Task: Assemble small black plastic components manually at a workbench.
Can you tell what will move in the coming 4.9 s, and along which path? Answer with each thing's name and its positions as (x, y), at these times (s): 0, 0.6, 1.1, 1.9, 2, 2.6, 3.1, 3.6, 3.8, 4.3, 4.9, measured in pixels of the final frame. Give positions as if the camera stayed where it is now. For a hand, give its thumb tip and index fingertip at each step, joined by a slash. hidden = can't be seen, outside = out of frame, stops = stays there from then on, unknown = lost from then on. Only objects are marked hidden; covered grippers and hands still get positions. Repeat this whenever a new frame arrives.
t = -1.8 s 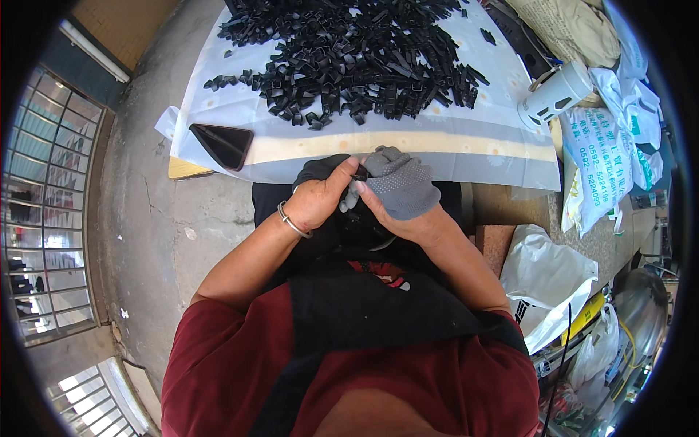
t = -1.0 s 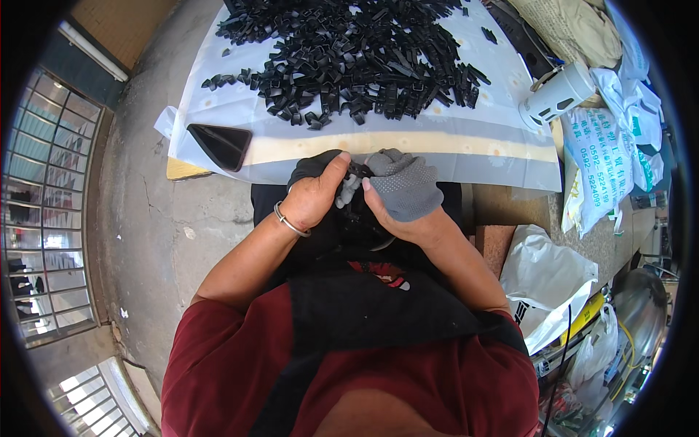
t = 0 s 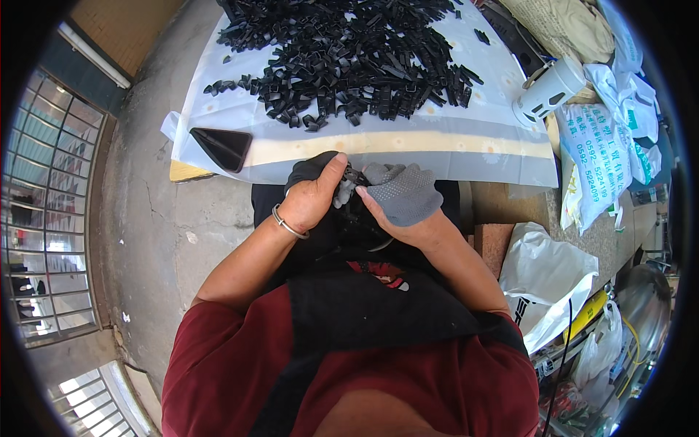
long black plastic piece: hidden hidden hidden hidden hidden hidden hidden (415, 112) (413, 120) (387, 137) (362, 228)
short black plastic clip: hidden hidden hidden hidden hidden hidden hidden hidden hidden (360, 134) (349, 215)
left hand: (338, 156)/(347, 166) (341, 154)/(348, 164) (350, 172)/(352, 181) (346, 158)/(354, 172) (348, 159)/(357, 174) (360, 177)/(351, 188) (357, 125)/(359, 107) (348, 116)/(348, 102) (341, 114)/(337, 99) (358, 136)/(352, 119) (350, 228)/(364, 197)
right hand: (363, 192)/(367, 175) (363, 192)/(370, 178) (359, 198)/(364, 183) (368, 194)/(378, 183) (367, 192)/(377, 183) (363, 206)/(370, 194) (401, 114)/(400, 101) (427, 128)/(423, 111) (429, 128)/(428, 120) (395, 149)/(395, 133) (358, 246)/(358, 222)

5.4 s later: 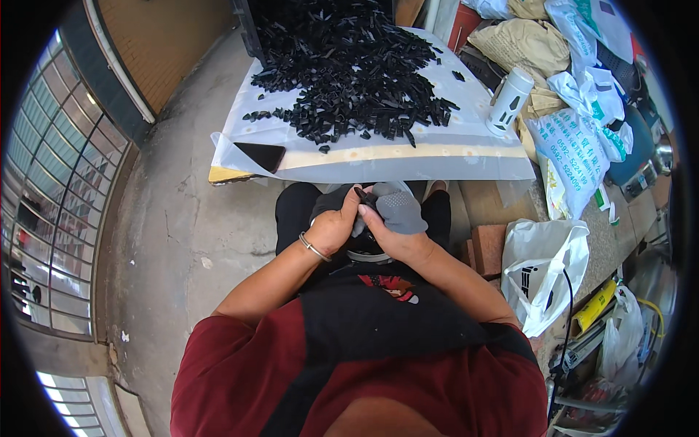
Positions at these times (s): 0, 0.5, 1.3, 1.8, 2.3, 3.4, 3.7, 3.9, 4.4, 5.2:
long black plastic piece: (369, 200) (368, 201) (378, 186) hidden hidden hidden hidden hidden hidden hidden
short black plastic clip: (359, 192) (357, 197) (369, 180) hidden hidden hidden hidden hidden hidden hidden
long black plastic piece: (411, 139) (411, 139) (411, 139) (411, 139) (403, 143) (381, 159) (380, 162) (378, 168) hidden hidden
left hand: (358, 205)/(349, 188) (346, 180)/(350, 195) (362, 161)/(366, 176) (365, 160)/(355, 158) (359, 142)/(362, 141) (358, 148)/(364, 166) (368, 148)/(370, 159) (373, 157)/(372, 167) (327, 157)/(325, 147) (352, 156)/(353, 163)
right hand: (362, 208)/(362, 192) (374, 212)/(377, 198) (381, 191)/(390, 181) (399, 183)/(399, 174) (412, 148)/(406, 140) (385, 172)/(389, 163) (385, 176)/(388, 166) (376, 181)/(379, 172) (396, 139)/(399, 134) (387, 159)/(388, 150)

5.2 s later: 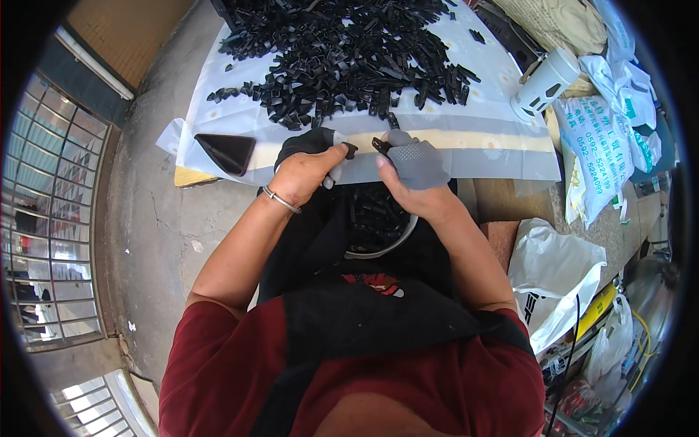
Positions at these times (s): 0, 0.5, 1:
long black plastic piece: (381, 146) (364, 166) (360, 182)
left hand: (341, 147)/(344, 153) (339, 146)/(349, 166) (358, 168)/(355, 178)
right hand: (387, 153)/(389, 139) (369, 183)/(372, 169) (363, 191)/(363, 177)

